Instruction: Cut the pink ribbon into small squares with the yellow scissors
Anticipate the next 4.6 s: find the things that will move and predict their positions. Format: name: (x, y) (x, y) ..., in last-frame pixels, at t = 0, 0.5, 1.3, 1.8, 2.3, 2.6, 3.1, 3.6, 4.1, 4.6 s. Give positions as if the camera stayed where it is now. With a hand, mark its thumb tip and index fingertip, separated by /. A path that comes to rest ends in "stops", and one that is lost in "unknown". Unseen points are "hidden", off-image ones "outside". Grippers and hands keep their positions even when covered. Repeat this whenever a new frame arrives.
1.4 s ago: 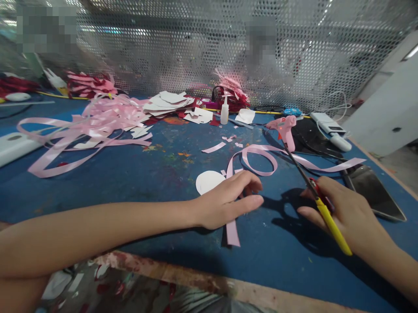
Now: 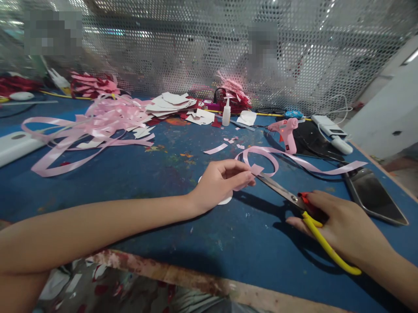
yellow and red handled scissors: (303, 210) (302, 211) (314, 200) (302, 209) (298, 210) (298, 209) (312, 199) (299, 209) (297, 210) (313, 201)
left hand: (254, 175)/(253, 176) (256, 181)/(259, 181) (257, 180)/(256, 178) (254, 178)/(245, 165) (256, 183)/(242, 167) (257, 183)/(243, 170) (252, 175)/(238, 160) (254, 177)/(240, 161) stops
right hand: (291, 219)/(311, 219) (290, 219)/(312, 222) (295, 219)/(319, 211) (290, 217)/(311, 218) (289, 217)/(312, 223) (289, 217)/(311, 223) (292, 222)/(315, 206) (290, 215)/(311, 218) (289, 216)/(314, 221) (295, 211)/(317, 212)

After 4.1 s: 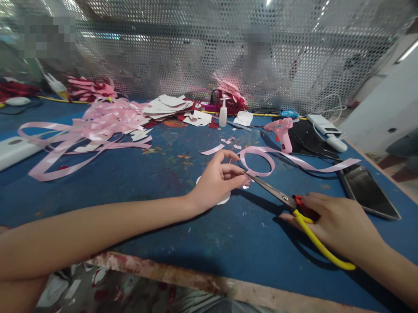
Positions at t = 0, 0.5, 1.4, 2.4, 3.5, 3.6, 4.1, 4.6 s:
yellow and red handled scissors: (294, 208) (308, 198) (294, 208) (305, 199) (294, 206) (295, 206) (301, 199) (293, 206)
right hand: (286, 214)/(310, 219) (291, 209)/(313, 210) (286, 214)/(311, 217) (288, 210)/(308, 206) (285, 213)/(309, 219) (286, 213)/(309, 219) (290, 210)/(308, 208) (282, 216)/(305, 213)

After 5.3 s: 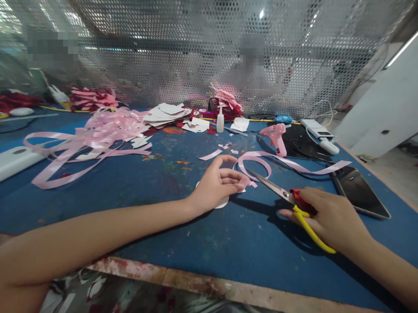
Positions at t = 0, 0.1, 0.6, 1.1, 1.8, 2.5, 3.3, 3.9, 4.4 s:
yellow and red handled scissors: (293, 202) (302, 198) (291, 206) (290, 208) (301, 197) (291, 206) (296, 199) (290, 206) (289, 207)
right hand: (283, 211)/(306, 213) (283, 215)/(304, 208) (280, 215)/(299, 213) (278, 218)/(302, 218) (282, 214)/(304, 207) (281, 214)/(299, 214) (281, 211)/(306, 211) (280, 213)/(300, 214) (278, 216)/(303, 217)

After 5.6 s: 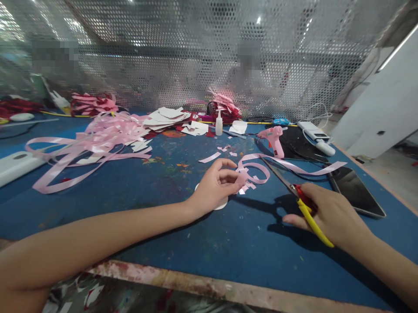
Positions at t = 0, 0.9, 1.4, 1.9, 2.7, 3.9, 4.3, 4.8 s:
yellow and red handled scissors: (298, 197) (290, 205) (288, 208) (288, 208) (288, 204) (288, 203) (287, 203) (286, 208)
left hand: (247, 185)/(236, 170) (242, 178)/(230, 165) (246, 190)/(234, 169) (247, 187)/(235, 169) (242, 181)/(230, 165) (246, 189)/(235, 167) (242, 183)/(230, 163) (244, 189)/(233, 166)
right hand: (280, 216)/(305, 208) (279, 213)/(296, 212) (278, 215)/(299, 217) (280, 217)/(302, 219) (280, 213)/(299, 213) (280, 212)/(299, 215) (280, 211)/(297, 211) (278, 216)/(298, 216)

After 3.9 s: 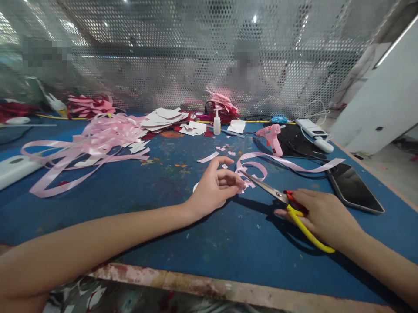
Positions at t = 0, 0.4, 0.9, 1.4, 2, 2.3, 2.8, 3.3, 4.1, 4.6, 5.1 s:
yellow and red handled scissors: (287, 202) (286, 201) (285, 207) (286, 200) (291, 201) (288, 204) (287, 206) (295, 195) (288, 203) stops
left hand: (245, 189)/(233, 167) (241, 182)/(228, 163) (242, 189)/(232, 166) (243, 190)/(235, 169) (240, 180)/(230, 164) (241, 183)/(232, 168) (242, 186)/(232, 169) (245, 187)/(234, 168) (240, 179)/(227, 165) (243, 190)/(234, 168) (246, 190)/(234, 169)
right hand: (279, 211)/(298, 214) (279, 209)/(296, 209) (278, 215)/(298, 215) (279, 208)/(301, 214) (280, 209)/(301, 210) (280, 211)/(299, 211) (279, 212)/(303, 215) (281, 209)/(301, 204) (278, 212)/(299, 211) stops

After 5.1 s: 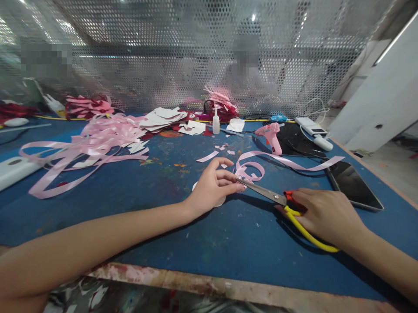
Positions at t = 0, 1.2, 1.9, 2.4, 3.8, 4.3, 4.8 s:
yellow and red handled scissors: (286, 203) (288, 202) (293, 197) (290, 197) (291, 195) (291, 194) (287, 201)
left hand: (245, 189)/(233, 168) (242, 186)/(233, 169) (242, 186)/(233, 170) (239, 178)/(228, 163) (241, 186)/(232, 168) (240, 178)/(229, 166) (241, 180)/(228, 163)
right hand: (283, 206)/(300, 210) (278, 213)/(299, 210) (279, 211)/(303, 208) (279, 206)/(303, 208) (279, 208)/(301, 206) (281, 204)/(304, 206) (276, 212)/(299, 209)

